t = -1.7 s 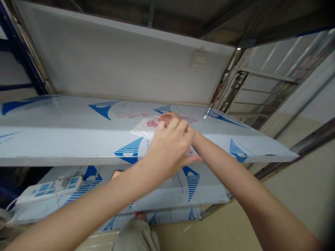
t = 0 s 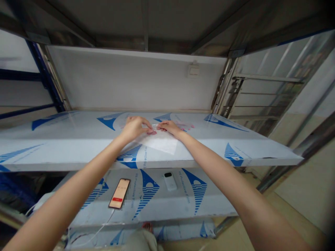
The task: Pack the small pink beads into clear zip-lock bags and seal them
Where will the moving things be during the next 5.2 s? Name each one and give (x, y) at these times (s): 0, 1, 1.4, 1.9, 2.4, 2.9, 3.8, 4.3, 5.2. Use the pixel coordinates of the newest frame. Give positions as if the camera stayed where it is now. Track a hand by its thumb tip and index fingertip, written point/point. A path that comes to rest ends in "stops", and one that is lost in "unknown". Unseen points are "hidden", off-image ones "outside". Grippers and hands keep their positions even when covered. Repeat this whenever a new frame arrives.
clear zip-lock bag: (156, 130) (151, 125) (150, 125) (153, 125) (154, 124) (149, 125) (152, 123) (150, 122) (150, 119)
right hand: (158, 126)/(157, 128) (157, 127)/(155, 128) (160, 126)/(157, 126) (164, 126)/(162, 125) (164, 124)/(162, 125) (152, 133)/(153, 133) (159, 122)/(159, 127) (156, 126)/(156, 128) (154, 128)/(154, 129)

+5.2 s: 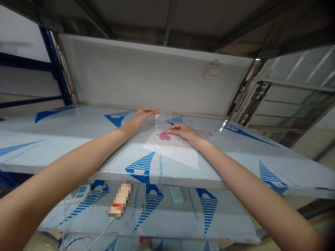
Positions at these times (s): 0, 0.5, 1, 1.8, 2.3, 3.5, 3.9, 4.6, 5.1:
clear zip-lock bag: (163, 121) (165, 121) (168, 116) (167, 116) (168, 114) (167, 116) (169, 113) (165, 115) (190, 129)
left hand: (158, 113)/(158, 113) (160, 111)/(158, 112) (166, 123)/(160, 126) (166, 129)/(164, 130) (163, 125)/(163, 126) (162, 119)/(161, 122) (167, 121)/(166, 124) (164, 115)/(164, 120) (133, 114)/(121, 109)
right hand: (167, 132)/(167, 133) (168, 132)/(169, 134) (170, 129)/(170, 131) (168, 128)/(169, 127) (169, 127)/(170, 127) (172, 120)/(172, 122) (170, 122)/(169, 123) (166, 124)/(164, 126) (196, 129)/(197, 128)

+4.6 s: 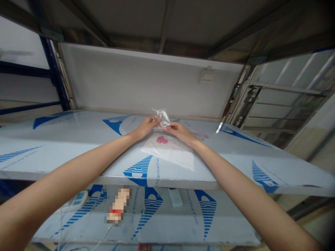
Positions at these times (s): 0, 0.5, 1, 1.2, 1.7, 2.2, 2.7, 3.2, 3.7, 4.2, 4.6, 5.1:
clear zip-lock bag: (162, 119) (187, 132) (185, 134) hidden hidden hidden hidden hidden hidden hidden hidden hidden
clear zip-lock bag: hidden (127, 126) (161, 127) (164, 127) (163, 126) (165, 126) (168, 127) (167, 121) (162, 123) (158, 125) stops
left hand: (161, 119)/(161, 124) (131, 118)/(119, 113) (163, 125)/(160, 131) (167, 123)/(168, 128) (162, 122)/(162, 127) (165, 126)/(163, 131) (167, 129)/(164, 134) (161, 120)/(161, 122) (156, 118)/(156, 119) (153, 116)/(154, 114) (158, 118)/(159, 116) (157, 114)/(162, 112)
right hand: (163, 128)/(161, 130) (192, 132)/(193, 130) (185, 111)/(179, 109) (165, 123)/(159, 121) (164, 125)/(161, 121) (166, 126)/(163, 127) (169, 126)/(166, 125) (172, 121)/(168, 119) (174, 121)/(168, 120) (164, 131)/(163, 132) (164, 130)/(163, 134) (164, 133)/(163, 135)

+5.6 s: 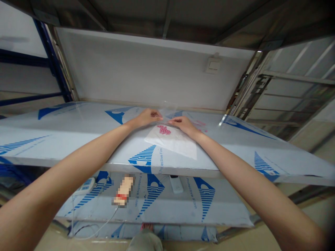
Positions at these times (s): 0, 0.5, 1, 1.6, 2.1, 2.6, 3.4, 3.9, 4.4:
clear zip-lock bag: (166, 114) (166, 112) (168, 109) (168, 106) (167, 109) (168, 107) (166, 107) (189, 124) (198, 128)
clear zip-lock bag: hidden hidden hidden hidden hidden hidden hidden (132, 117) (167, 117)
left hand: (164, 118)/(162, 118) (163, 121)/(161, 122) (163, 117)/(161, 119) (163, 117)/(162, 119) (164, 116)/(162, 118) (166, 117)/(164, 120) (159, 107)/(158, 118) (135, 107)/(131, 110) (170, 114)/(169, 119)
right hand: (168, 123)/(168, 124) (168, 122)/(169, 122) (170, 118)/(170, 120) (170, 118)/(170, 120) (171, 117)/(172, 119) (167, 119)/(167, 121) (170, 116)/(167, 118) (194, 120)/(192, 120) (169, 114)/(167, 116)

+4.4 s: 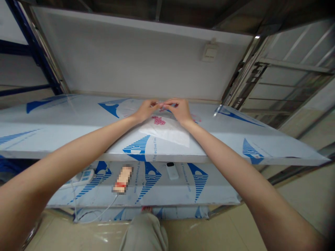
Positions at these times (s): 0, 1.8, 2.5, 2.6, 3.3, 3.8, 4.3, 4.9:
clear zip-lock bag: (161, 107) hidden (151, 107) (152, 106) (158, 102) (161, 107) (162, 110) (162, 111)
small pink bead: hidden (122, 136) (139, 127) (158, 112) hidden hidden hidden hidden
right hand: (163, 105)/(161, 106) (140, 116)/(139, 116) (141, 125)/(139, 125) (158, 116)/(157, 115) (159, 102)/(159, 102) (160, 106)/(163, 105) (162, 107)/(164, 107) (158, 107)/(163, 108)

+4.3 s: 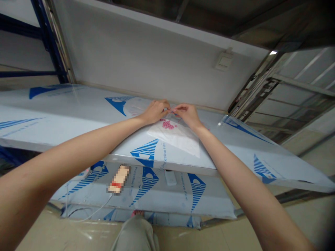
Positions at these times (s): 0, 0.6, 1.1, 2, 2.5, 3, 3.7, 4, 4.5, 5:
clear zip-lock bag: (171, 113) (171, 115) (173, 112) (166, 108) (167, 109) (169, 111) (171, 110) stops
left hand: (170, 111)/(170, 113) (171, 112)/(170, 114) (171, 112)/(169, 115) (160, 105)/(161, 104) (165, 101)/(164, 100) (167, 100)/(165, 101) (167, 103)/(161, 108) (164, 106)/(160, 111) (166, 110)/(159, 113) (164, 117)/(161, 119)
right hand: (172, 110)/(174, 110) (169, 110)/(173, 112) (173, 113)/(170, 108) (175, 109)/(171, 109) (170, 118)/(169, 118) stops

